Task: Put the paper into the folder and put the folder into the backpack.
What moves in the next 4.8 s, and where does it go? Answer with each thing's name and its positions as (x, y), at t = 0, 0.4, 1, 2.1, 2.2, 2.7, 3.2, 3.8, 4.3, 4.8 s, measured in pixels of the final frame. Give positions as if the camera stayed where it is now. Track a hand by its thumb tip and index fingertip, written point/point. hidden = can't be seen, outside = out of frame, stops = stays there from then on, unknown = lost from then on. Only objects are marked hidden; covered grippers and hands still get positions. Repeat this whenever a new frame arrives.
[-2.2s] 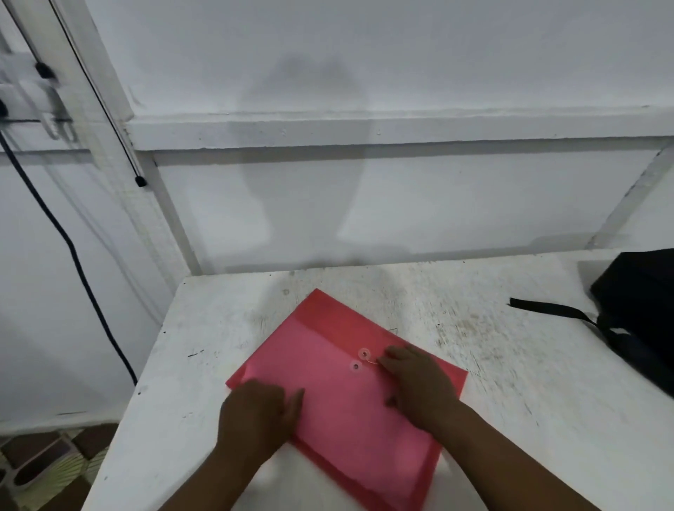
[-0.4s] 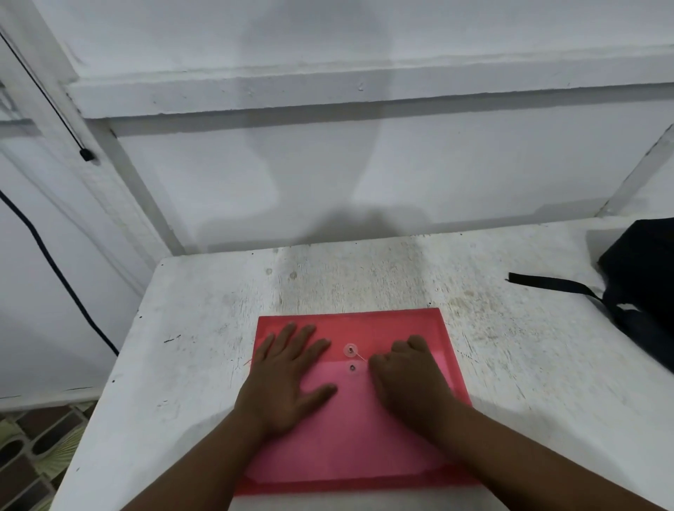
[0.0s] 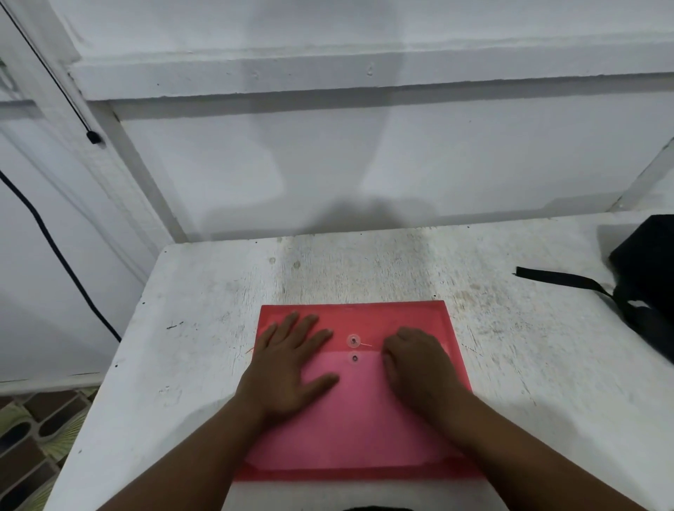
left hand: (335, 372)/(329, 324) (334, 372)/(329, 324) (334, 372)/(330, 325) (318, 373)/(314, 319) (318, 373)/(315, 319) (319, 374)/(316, 321) stops
right hand: (392, 358)/(395, 364) (381, 348)/(384, 353) (386, 383)/(382, 382) (346, 333)/(336, 331) (344, 335)/(338, 336) (360, 323)/(356, 325) (375, 354)/(373, 358) (341, 344)/(340, 347) (341, 331)/(337, 332) (377, 338)/(379, 344)

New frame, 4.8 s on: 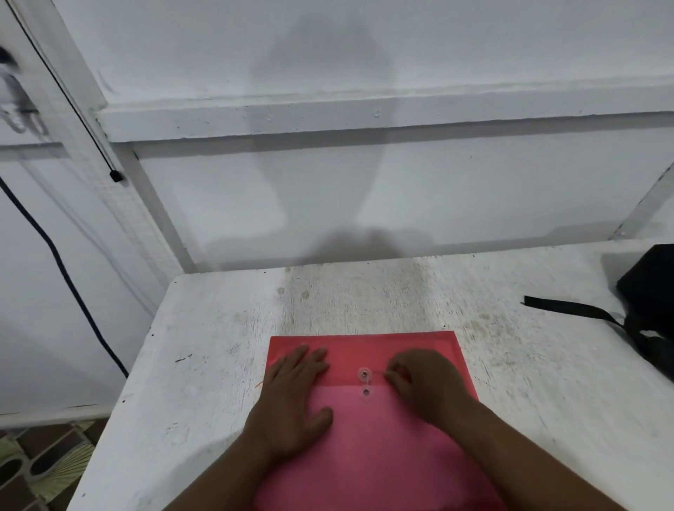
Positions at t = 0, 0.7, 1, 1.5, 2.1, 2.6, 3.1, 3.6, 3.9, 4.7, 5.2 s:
red plastic string-tie folder: (366, 424) (366, 424) (366, 424) (366, 424) (366, 424) (366, 424) (366, 424) (366, 424) (366, 424) (366, 451) outside
left hand: (330, 411)/(328, 358) (331, 411)/(329, 359) (330, 411)/(328, 359) (331, 409)/(328, 358) (332, 409)/(328, 358) (331, 410)/(329, 358) (331, 410)/(331, 359) (329, 410)/(331, 359) (328, 411)/(329, 366) (317, 385)/(301, 345) (462, 378)/(455, 343)
right hand: (388, 371)/(390, 378) (363, 402)/(371, 414) (354, 368)/(353, 371) (394, 398)/(393, 403) (358, 393)/(364, 398) (364, 381)/(365, 386) (374, 388)/(376, 393) (356, 389)/(354, 394) (362, 379)/(358, 385) (448, 461)/(488, 453) outside

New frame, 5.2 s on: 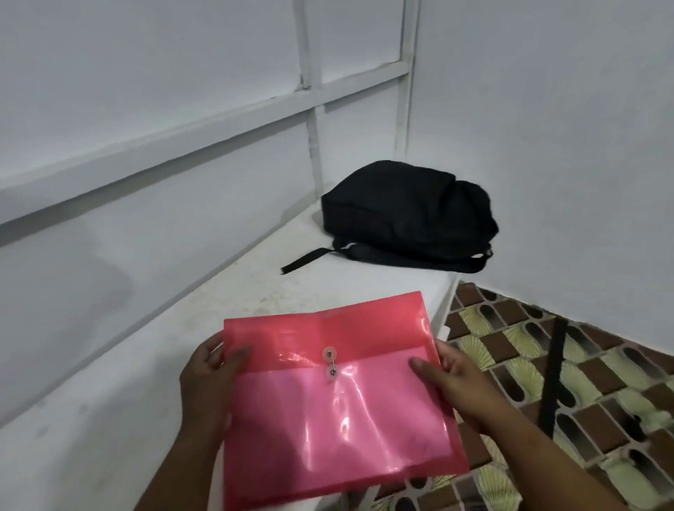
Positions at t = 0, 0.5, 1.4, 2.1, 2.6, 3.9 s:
red plastic string-tie folder: (337, 398) (536, 292) (514, 175) (485, 162) (489, 149) (563, 188)
black backpack: (409, 214) (409, 214) (397, 208) (416, 212) (418, 220) (388, 219)
left hand: (250, 350)/(233, 332) (448, 253)/(433, 230) (468, 233)/(456, 239) (415, 193)/(423, 192) (421, 198)/(419, 177) (420, 215)/(420, 215)
right hand: (409, 363)/(407, 350) (635, 294)/(634, 269) (559, 190)/(570, 180) (524, 168)/(531, 159) (519, 156)/(524, 146) (597, 173)/(586, 163)

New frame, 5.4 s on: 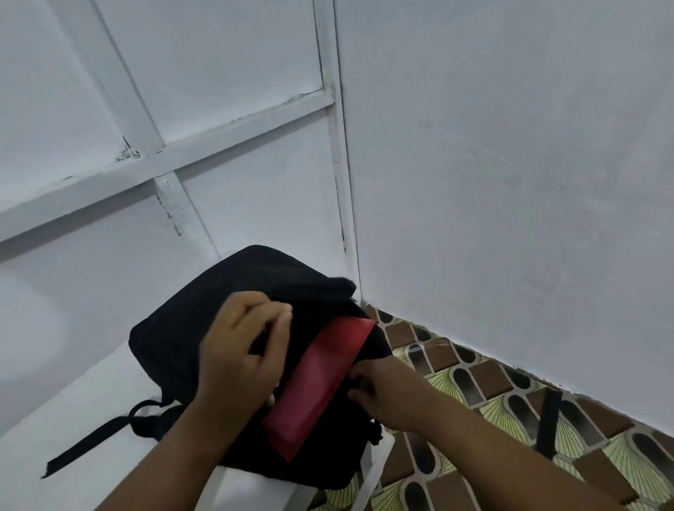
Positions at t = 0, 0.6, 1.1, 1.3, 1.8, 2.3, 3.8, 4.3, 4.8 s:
black backpack: (253, 353) (288, 351) (279, 355) (277, 345) (271, 337) (257, 345) (268, 338) (275, 344) (264, 346)
left hand: (276, 309)/(280, 310) (331, 363)/(312, 337) (300, 278)/(313, 268) (322, 277)/(331, 276) (337, 294)/(339, 295) (333, 288)/(330, 294) (342, 289)/(340, 293) (339, 289)/(336, 295) (390, 341)/(392, 343)
right hand: (350, 389)/(346, 384) (386, 324)/(375, 312) (344, 296)/(338, 298) (344, 298)/(341, 297) (355, 301)/(351, 304) (320, 348)/(310, 357) (354, 301)/(351, 303) (397, 354)/(399, 360) (400, 366)/(403, 370)

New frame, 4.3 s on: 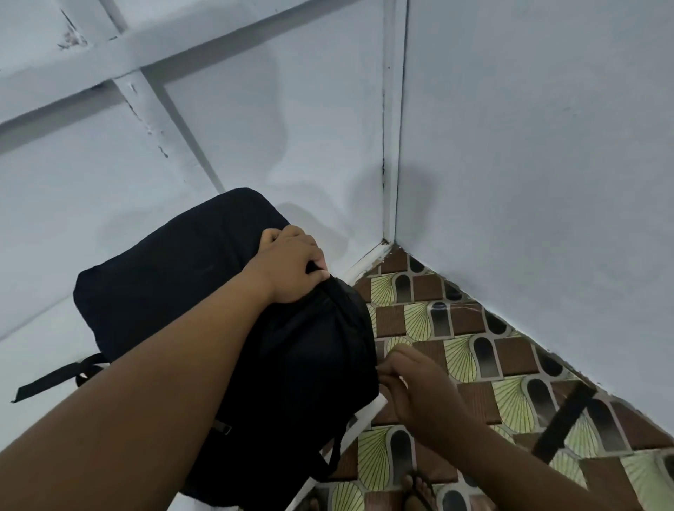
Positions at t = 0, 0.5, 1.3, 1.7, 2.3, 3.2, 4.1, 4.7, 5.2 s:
black backpack: (226, 332) (204, 339) (172, 362) (193, 364) (233, 372) (193, 369) (107, 367) (149, 349) (137, 364)
left hand: (329, 268)/(324, 274) (369, 362)/(371, 365) outside/(314, 480) (294, 459)/(298, 461) outside (115, 306)/(111, 270) (123, 437)/(121, 472) (58, 298)/(52, 305) (24, 364)/(58, 370)
right hand: (379, 374)/(380, 381) (371, 404)/(372, 412) (317, 498)/(300, 483) (311, 439)/(314, 477) (341, 440)/(359, 468) (216, 453)/(284, 404) (189, 254)/(157, 239) (146, 298)/(160, 252) (146, 281)/(195, 262)

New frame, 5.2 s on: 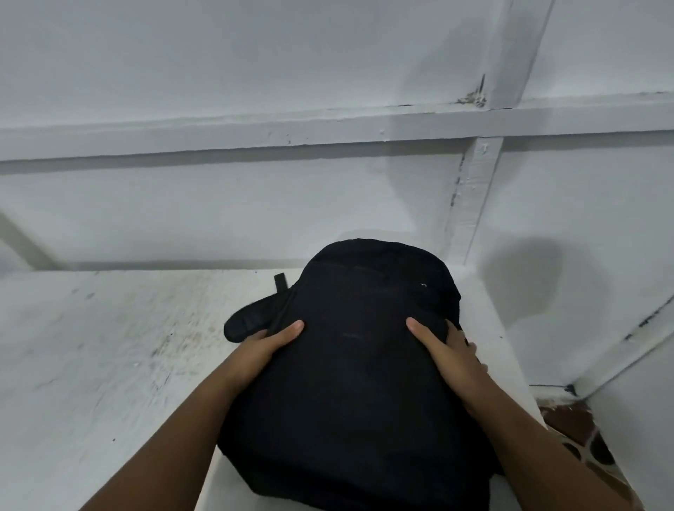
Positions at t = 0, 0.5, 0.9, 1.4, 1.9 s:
black backpack: (356, 379) (276, 341) (113, 223) (138, 215) (150, 218)
left hand: (305, 326)/(306, 336) (219, 329)/(213, 309) (41, 247)/(39, 200) (91, 249)/(91, 214) (90, 248)/(103, 219)
right hand: (408, 319)/(434, 316) (318, 309)/(341, 266) (161, 239)/(185, 180) (175, 233)/(202, 186) (181, 234)/(229, 213)

